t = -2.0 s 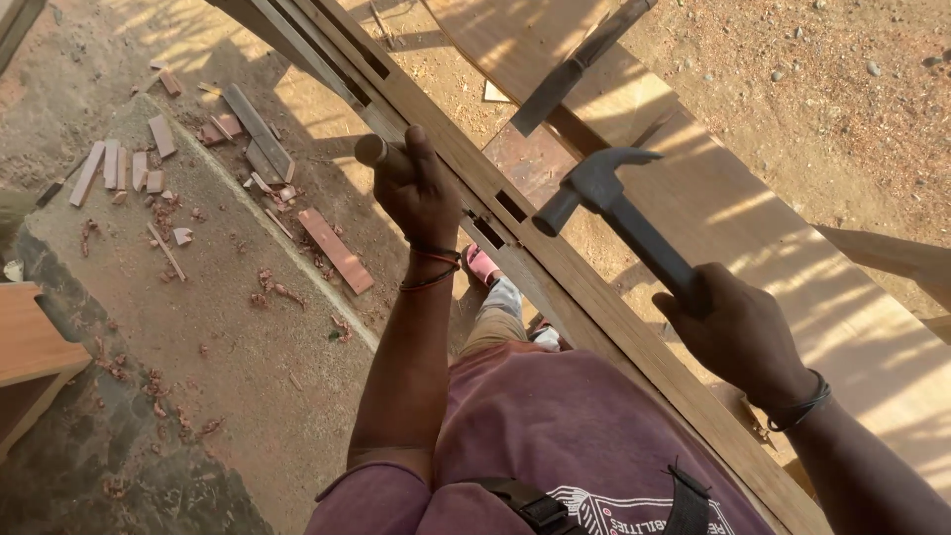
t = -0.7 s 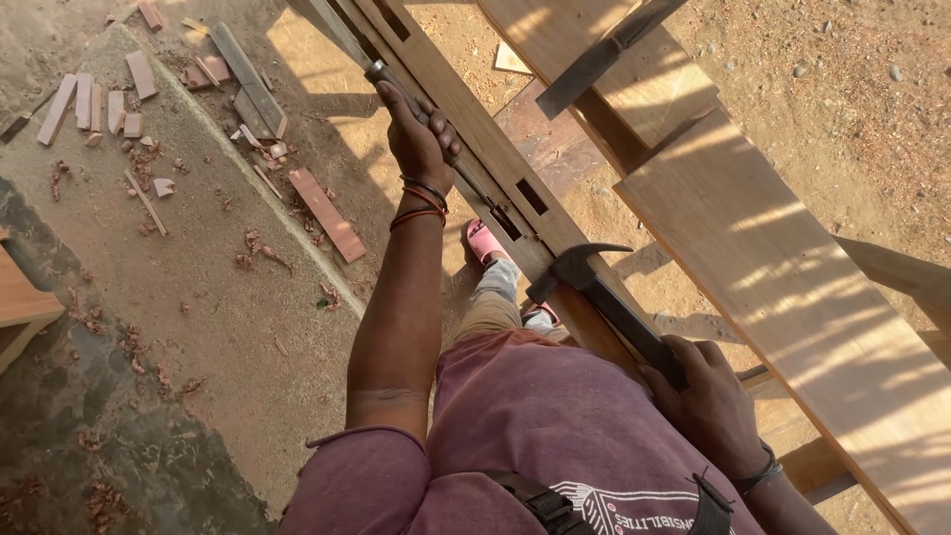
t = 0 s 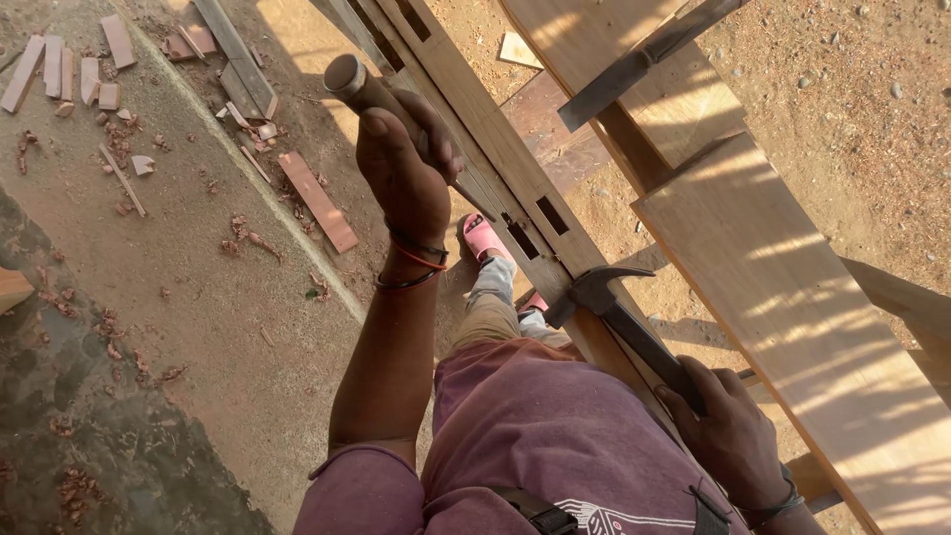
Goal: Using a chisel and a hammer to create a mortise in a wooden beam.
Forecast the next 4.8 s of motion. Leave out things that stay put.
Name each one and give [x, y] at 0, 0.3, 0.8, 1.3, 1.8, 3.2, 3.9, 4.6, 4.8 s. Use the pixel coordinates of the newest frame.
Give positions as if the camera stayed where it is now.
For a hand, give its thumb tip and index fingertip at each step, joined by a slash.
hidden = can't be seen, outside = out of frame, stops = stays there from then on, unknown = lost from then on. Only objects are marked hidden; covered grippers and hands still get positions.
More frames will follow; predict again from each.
black claw hammer: [636, 339] [638, 340] [639, 339] [640, 338] [660, 321] [548, 216] [604, 192] [573, 243] [579, 237]
narrow wooden-handled chisel: [423, 153] [432, 156] [434, 153] [433, 154] [477, 172] [477, 218] [484, 211] [487, 220] [497, 229]
left hand: [367, 115]/[426, 113] [377, 127]/[432, 123] [379, 117]/[431, 117] [381, 121]/[433, 120] [518, 123]/[501, 143] [509, 168]/[504, 178] [519, 172]/[509, 182] [514, 184]/[515, 173] [523, 199]/[523, 196]
right hand: [662, 395]/[679, 362] [666, 398]/[683, 357] [669, 397]/[684, 355] [671, 397]/[685, 354] [699, 382]/[723, 369] [656, 344]/[616, 233] [703, 356]/[753, 286] [655, 358]/[627, 269] [666, 353]/[645, 281]

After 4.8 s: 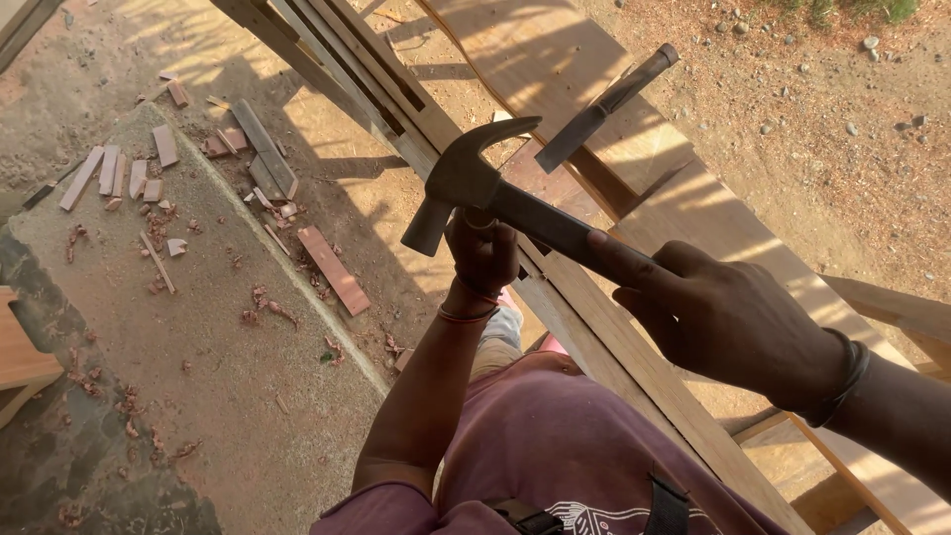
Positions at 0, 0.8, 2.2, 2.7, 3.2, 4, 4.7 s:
black claw hammer: [541, 221] [644, 302] [619, 325] [620, 325] [619, 321] [494, 24] [505, 126]
narrow wooden-handled chisel: [484, 242] [454, 195] [436, 176] [436, 176] [431, 180] [449, 199] [452, 203]
left hand: [504, 215]/[504, 213] [423, 172]/[459, 173] [406, 142]/[432, 150] [406, 141]/[431, 148] [412, 147]/[426, 149] [467, 160]/[465, 174] [456, 168]/[449, 170]
right hand: [627, 314]/[594, 246] [682, 377]/[677, 324] [655, 393]/[651, 345] [654, 394]/[650, 347] [652, 394]/[648, 342] [609, 214]/[619, 78] [587, 226]/[596, 98]

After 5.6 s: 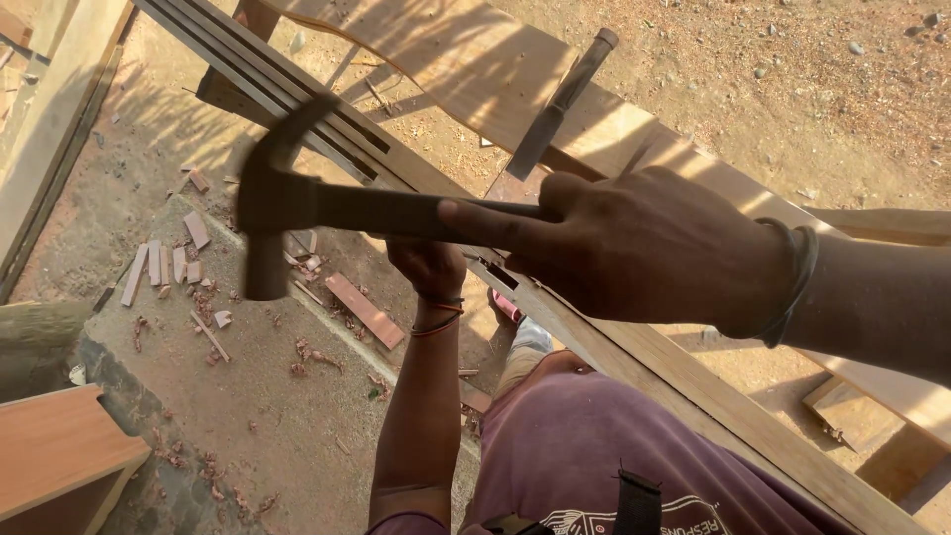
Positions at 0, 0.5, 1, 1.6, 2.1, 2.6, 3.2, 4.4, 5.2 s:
black claw hammer: [389, 213] [439, 225] [446, 230] [460, 222] [640, 217] [599, 309] [601, 307] [606, 310] [606, 297]
narrow wooden-handled chisel: [434, 250] [436, 254] [441, 255] [442, 248] [497, 274] [409, 213] [394, 216] [409, 208] [421, 211]
left hand: [437, 218]/[437, 223] [436, 220]/[436, 222] [441, 227]/[447, 225] [441, 229]/[440, 225] [509, 268]/[505, 261] [342, 193]/[389, 191] [352, 183]/[394, 193] [355, 194]/[401, 183] [422, 182]/[426, 188]
right hand: [525, 267]/[449, 211] [549, 276]/[476, 229] [558, 270]/[493, 237] [557, 286]/[495, 227] [676, 302]/[674, 240] [667, 380]/[634, 318] [656, 371]/[634, 318] [659, 368]/[638, 319] [663, 352]/[643, 307]

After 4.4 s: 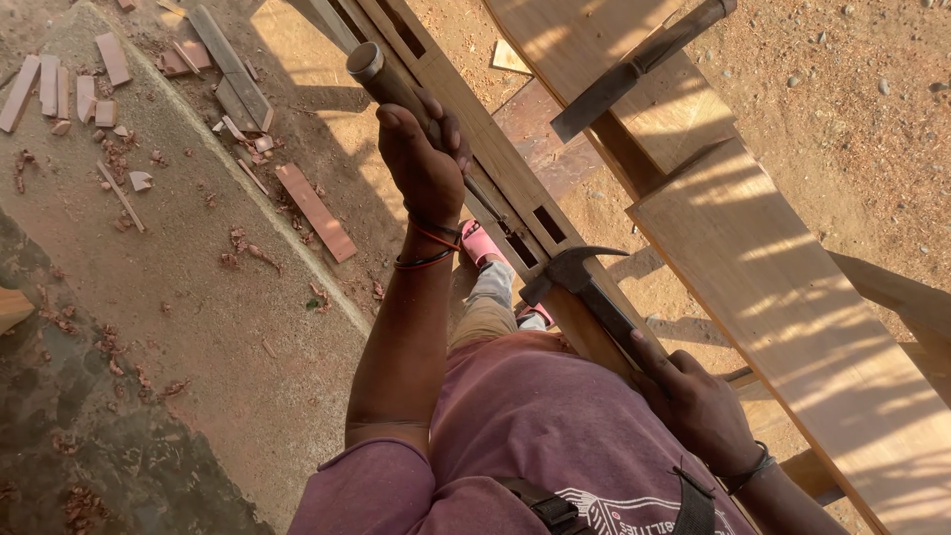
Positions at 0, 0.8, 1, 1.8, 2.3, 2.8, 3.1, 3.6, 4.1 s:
black claw hammer: [606, 314] [611, 301] [642, 224] [513, 141] [519, 197] [588, 182] [601, 163] [595, 180] [583, 171]
narrow wooden-handled chisel: [437, 147] [457, 160] [462, 174] [463, 180] [461, 199] [441, 173] [444, 181] [396, 198] [427, 192]
left hand: [376, 110]/[433, 109] [474, 127]/[467, 129] [491, 131]/[476, 147] [495, 148]/[481, 178] [490, 161]/[483, 172] [445, 122]/[440, 135] [464, 143]/[455, 158] [337, 136]/[361, 152] [415, 141]/[423, 177]
right hand: [641, 386]/[637, 334] [652, 373]/[646, 323] [677, 317]/[682, 249] [662, 320]/[670, 219] [637, 317]/[606, 231] [669, 330]/[714, 248] [668, 322]/[720, 239] [657, 318]/[702, 229] [647, 314]/[682, 224]

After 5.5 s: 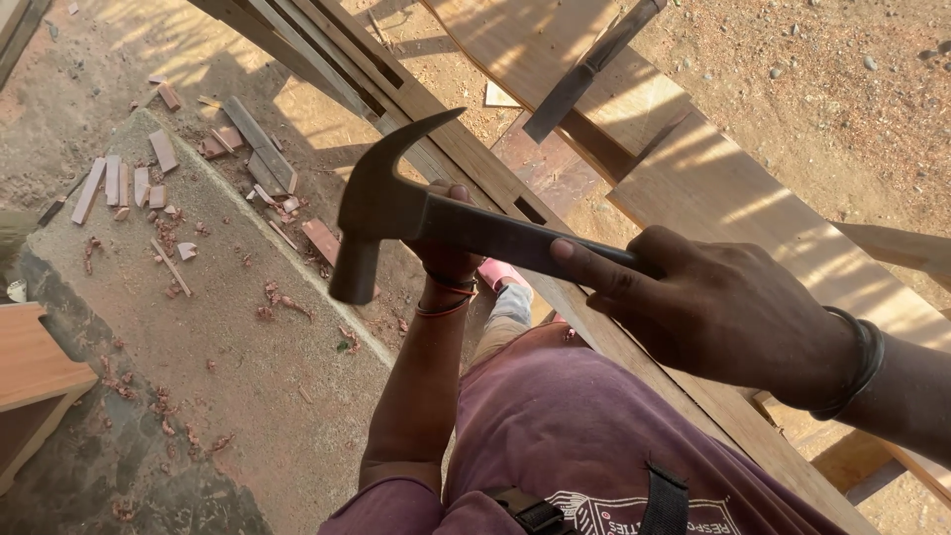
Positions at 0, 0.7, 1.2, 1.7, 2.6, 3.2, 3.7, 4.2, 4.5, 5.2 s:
black claw hammer: [484, 232] [464, 217] [472, 214] [487, 198] [499, 209] [504, 206] [660, 219] [614, 293] stops
narrow wooden-handled chisel: [450, 223] [452, 222] [453, 222] [452, 218] [456, 227] [458, 220] [456, 227] [418, 155] [419, 149] [391, 124]
left hand: [465, 191]/[460, 188] [438, 201]/[448, 180] [470, 173]/[465, 186] [472, 172]/[464, 189] [483, 179]/[476, 196] [485, 176]/[479, 193] [480, 180]/[472, 211] [399, 95]/[410, 133] [364, 102]/[406, 117] [313, 86]/[356, 98]
right hand: [609, 315]/[572, 247] [602, 322]/[578, 238] [599, 306]/[559, 236] [599, 298]/[560, 216] [604, 295]/[553, 222] [600, 295]/[560, 232] [687, 312]/[694, 245] [658, 361]/[651, 311] [651, 372]/[647, 316] [656, 370]/[651, 315]

